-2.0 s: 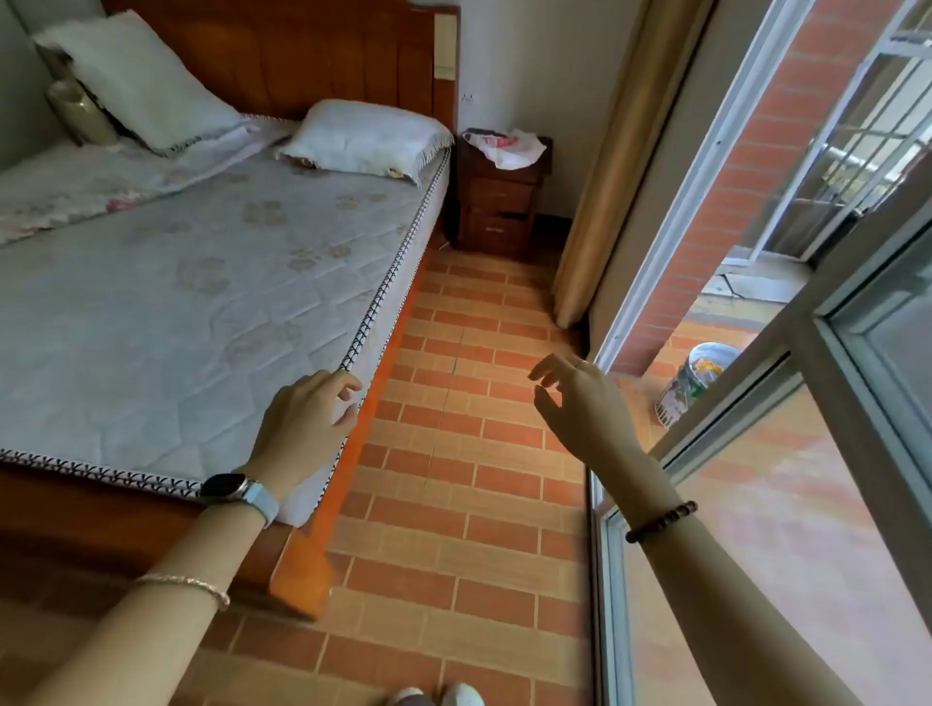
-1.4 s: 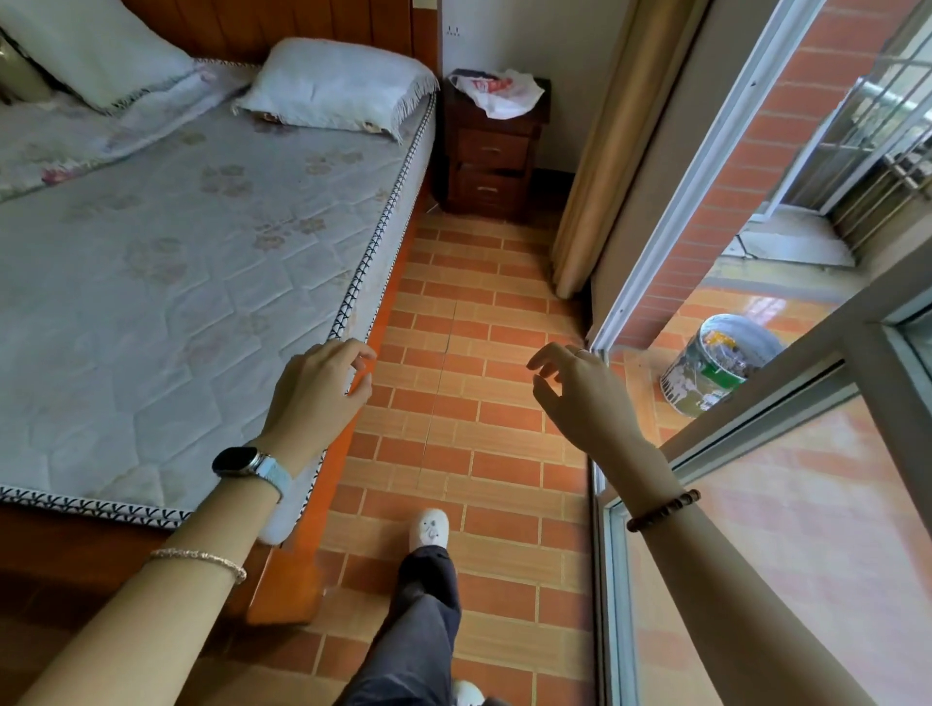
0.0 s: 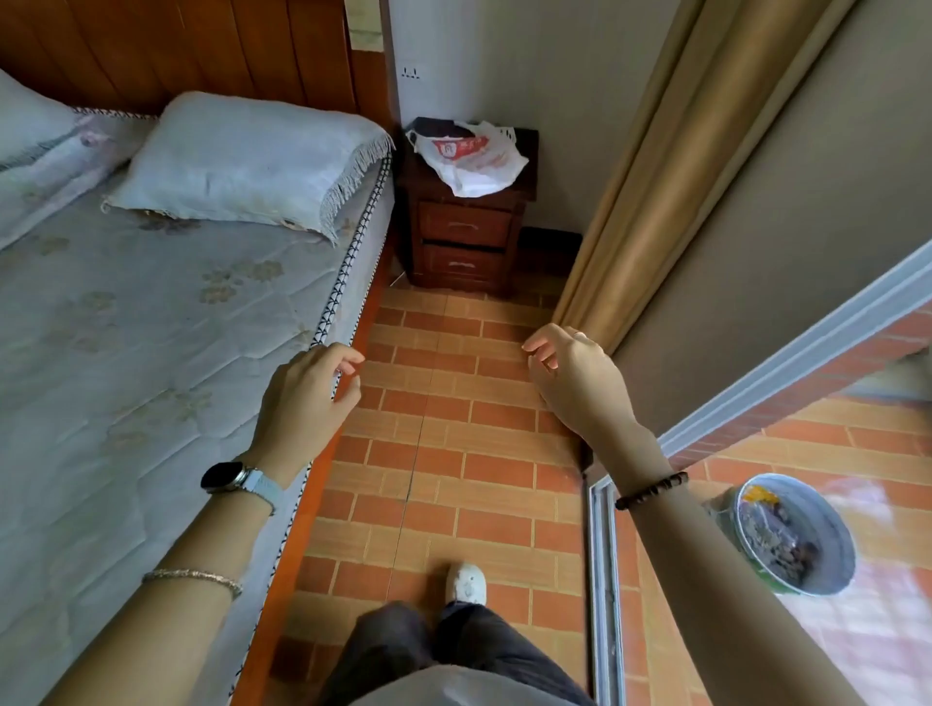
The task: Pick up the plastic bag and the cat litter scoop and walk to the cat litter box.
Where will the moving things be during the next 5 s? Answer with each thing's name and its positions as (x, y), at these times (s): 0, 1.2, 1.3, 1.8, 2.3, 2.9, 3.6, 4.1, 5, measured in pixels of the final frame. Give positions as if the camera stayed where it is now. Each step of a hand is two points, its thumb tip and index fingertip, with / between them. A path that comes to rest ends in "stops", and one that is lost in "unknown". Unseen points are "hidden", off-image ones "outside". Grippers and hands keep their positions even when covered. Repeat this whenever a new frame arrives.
white plastic bag with red print: (470, 159) (470, 159) (470, 159) (470, 159) (470, 159) (467, 161) (469, 154) (463, 165) (455, 170)
left hand: (354, 384)/(356, 362) (407, 120)/(412, 110) (409, 116)/(414, 109) (428, 122)/(431, 116) (438, 132)/(438, 126) (430, 149)/(413, 144) (430, 134)/(427, 137) (430, 110)/(423, 124) (453, 122)/(449, 131)
right hand: (537, 356)/(530, 347) (509, 127)/(504, 124) (510, 121)/(505, 120) (511, 112)/(508, 110) (511, 119)/(514, 115) (504, 139)/(514, 137) (516, 138)/(516, 140) (513, 155)/(510, 157) (504, 145)/(516, 143)

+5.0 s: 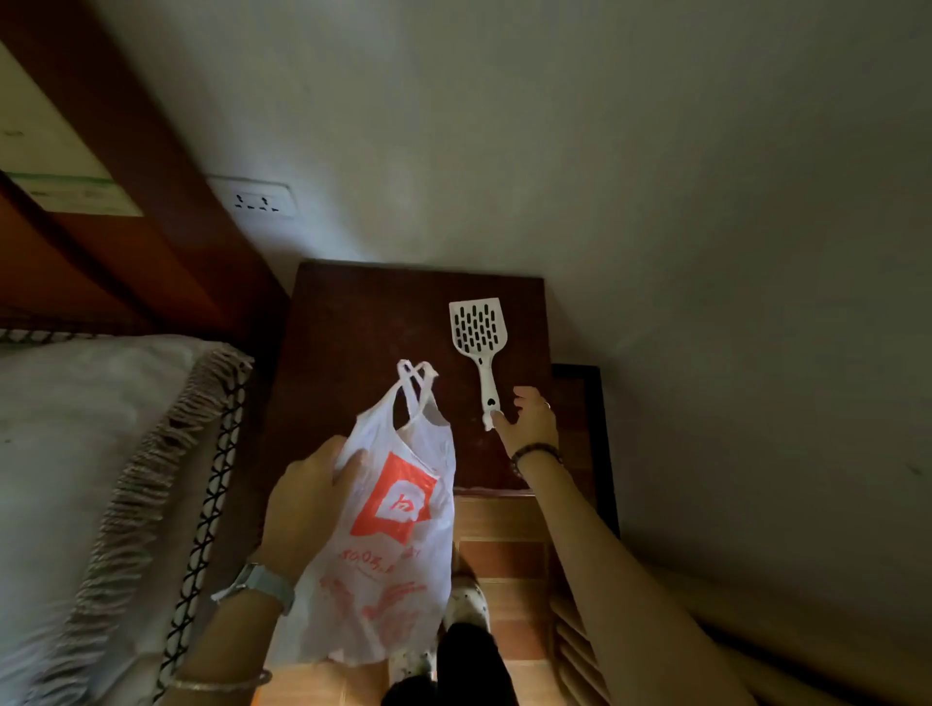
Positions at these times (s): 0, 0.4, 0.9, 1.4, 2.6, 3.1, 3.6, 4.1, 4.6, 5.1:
white plastic bag with red print: (379, 539) (386, 509) (382, 498) (331, 572) outside hidden hidden hidden hidden hidden
white slotted litter scoop: (482, 351) (480, 347) (479, 347) (425, 403) outside hidden hidden hidden hidden hidden
left hand: (357, 447)/(352, 462) (374, 409)/(367, 417) (359, 408)/(352, 413) (253, 540)/(242, 567) unknown
right hand: (490, 413)/(514, 390) (475, 389)/(496, 376) (480, 386)/(493, 383) (451, 455)/(461, 440) outside unknown

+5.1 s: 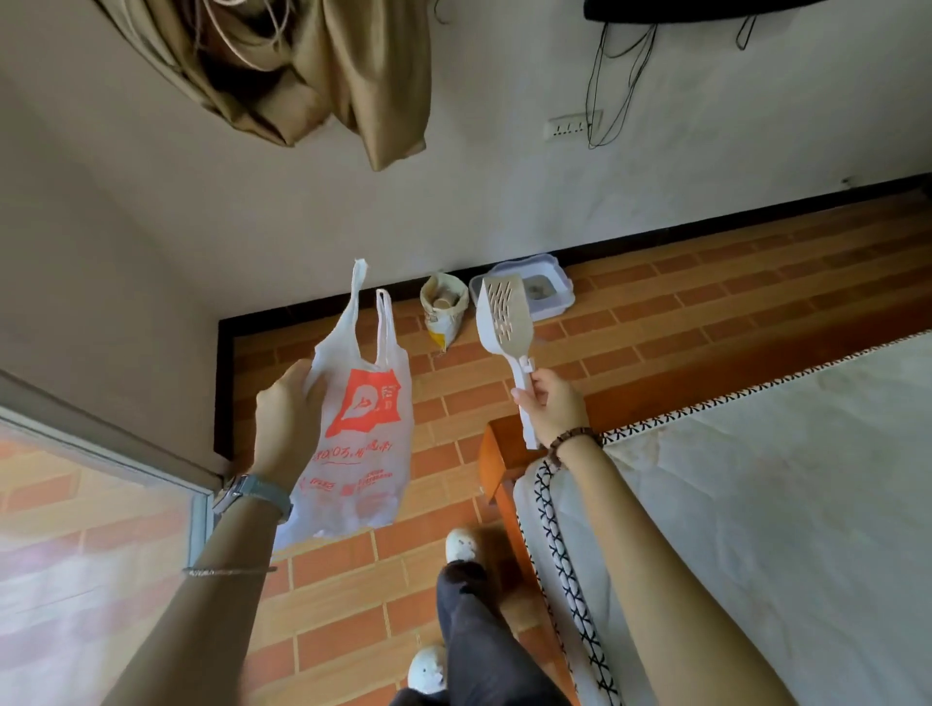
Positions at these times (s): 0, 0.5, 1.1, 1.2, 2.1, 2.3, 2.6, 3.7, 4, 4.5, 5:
white plastic bag with red print: (355, 434) (397, 276) (446, 189) (452, 181) (590, 136) (615, 134) (636, 130) (617, 161) (604, 180) (589, 193) (607, 210)
white slotted litter scoop: (511, 344) (523, 238) (568, 186) (579, 184) (702, 157) (719, 149) (739, 128) (660, 96) (623, 111) (600, 125) (592, 159)
left hand: (323, 372)/(324, 387) (373, 221)/(371, 237) (447, 147)/(438, 152) (456, 142)/(445, 144) (609, 110)/(600, 112) (630, 111)/(623, 114) (642, 112)/(639, 113) (598, 157)/(603, 160) (588, 181)/(596, 184) (587, 199)/(599, 204) (602, 215)/(610, 219)
right hand: (514, 390)/(521, 384) (524, 278)/(528, 281) (558, 217)/(563, 224) (567, 214)/(574, 220) (687, 182)/(694, 188) (706, 173)/(713, 178) (730, 151)/(736, 154) (673, 115)/(669, 117) (638, 129)/(635, 130) (614, 138)/(608, 140) (602, 168)/(596, 170)

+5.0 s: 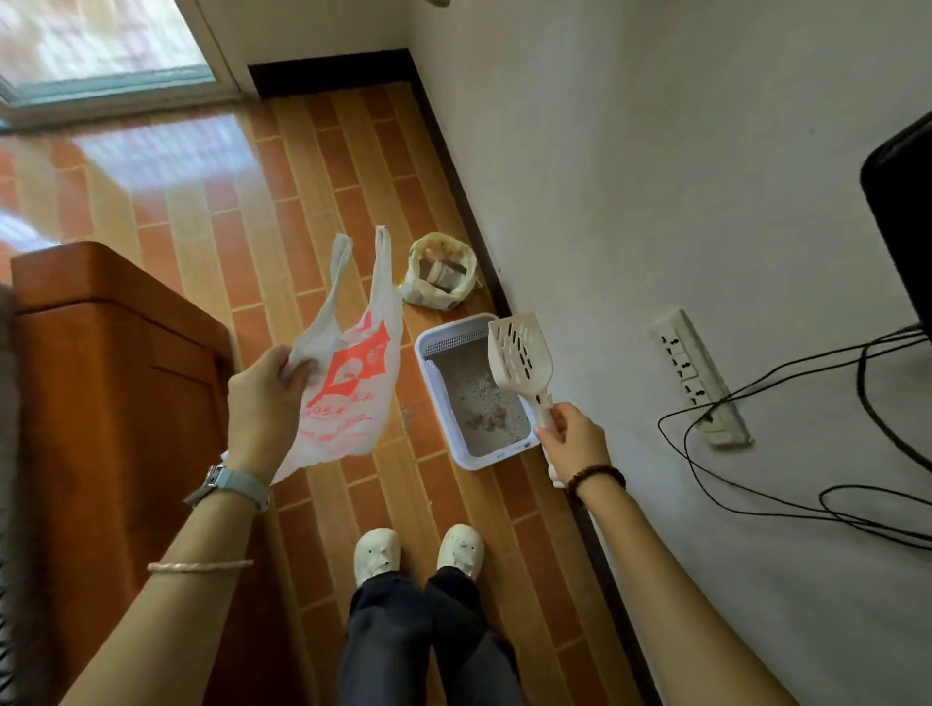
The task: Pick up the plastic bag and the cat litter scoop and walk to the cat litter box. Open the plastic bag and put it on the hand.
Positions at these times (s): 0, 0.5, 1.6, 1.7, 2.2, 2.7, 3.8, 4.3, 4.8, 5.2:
white plastic bag with red print: (345, 386) (381, 431) (314, 413) (315, 414) (319, 413) (318, 411) (356, 455) (349, 446) (343, 438) (335, 419)
white slotted litter scoop: (530, 380) (495, 413) (415, 448) (414, 453) (415, 459) stops
left hand: (307, 360)/(298, 379) (336, 395)/(326, 413) (310, 423)/(305, 430) (318, 431)/(311, 436) (332, 447)/(323, 452) (338, 449)/(333, 427) (331, 468)/(322, 482) unknown
right hand: (539, 422)/(542, 416) (498, 442)/(503, 439) (425, 467)/(427, 458) (427, 471)/(428, 463) (421, 468)/(422, 453) (346, 417)/(341, 405) unknown

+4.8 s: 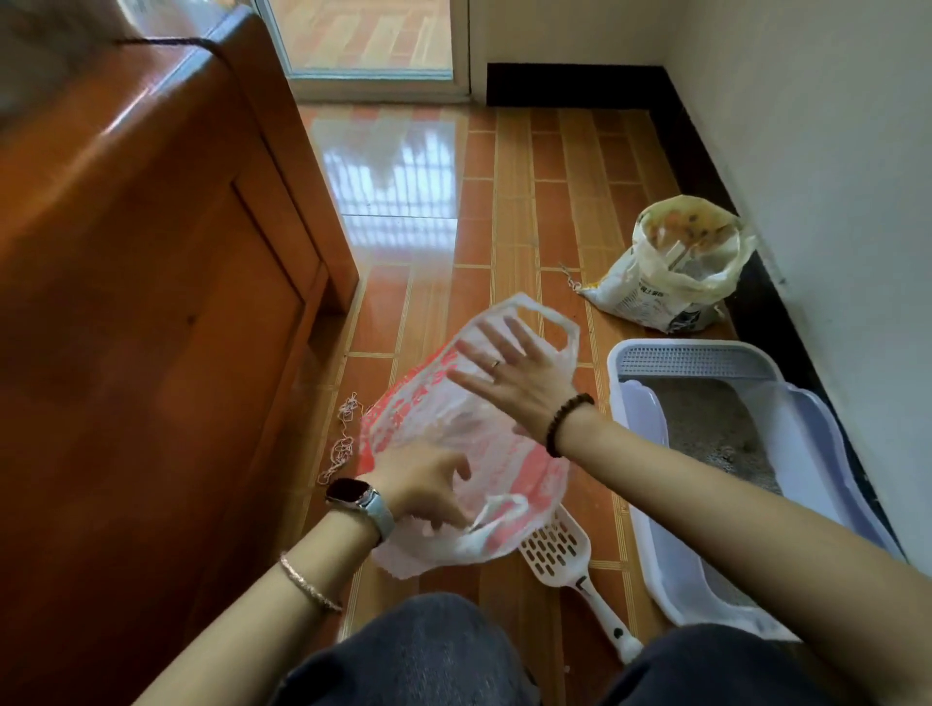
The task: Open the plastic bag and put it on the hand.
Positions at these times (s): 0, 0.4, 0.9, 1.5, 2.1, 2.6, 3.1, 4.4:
white plastic bag with red print: (463, 444) (458, 410) (456, 409) (462, 450) (466, 451) (460, 465) (461, 455) (444, 438)
left hand: (473, 514)/(470, 472) (379, 471)/(386, 454) (366, 457)/(370, 450) (429, 456)/(374, 417) (384, 427)/(393, 443) (432, 450)/(412, 425) (417, 483)/(404, 428) (434, 487)/(425, 487)
right hand: (510, 412)/(451, 374) (550, 388)/(516, 324) (543, 411)/(537, 350) (509, 436)/(510, 437) (528, 414)/(525, 426) (499, 424)/(504, 399) (521, 460)/(523, 410) (490, 452)/(489, 377)

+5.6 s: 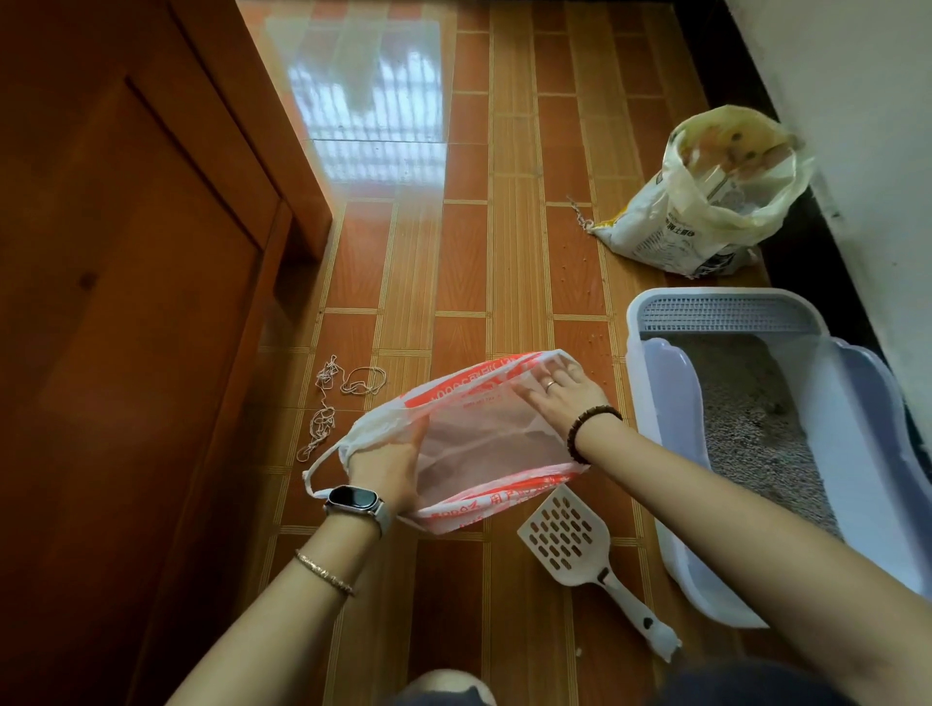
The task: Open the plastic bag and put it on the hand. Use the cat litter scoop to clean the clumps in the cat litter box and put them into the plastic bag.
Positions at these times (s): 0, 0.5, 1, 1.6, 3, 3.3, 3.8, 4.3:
white plastic bag with red print: (466, 441) (473, 435) (474, 446) (477, 444) (518, 453) (525, 454) (526, 460) (531, 465)
white slotted litter scoop: (588, 562) (588, 562) (592, 568) (580, 555) (784, 483) (863, 504) (894, 534) (852, 536)
left hand: (434, 486)/(426, 416) (492, 480)/(494, 457) (549, 538)/(580, 497) (540, 533)/(573, 488) (594, 513)/(602, 481) (629, 499)/(636, 472) (670, 509)/(677, 494) (683, 508)/(689, 491)
right hand: (557, 410)/(516, 373) (538, 441)/(529, 405) (610, 608)/(616, 551) (613, 609)/(617, 597) (829, 539)/(836, 519) outside outside (926, 534)/(900, 538)

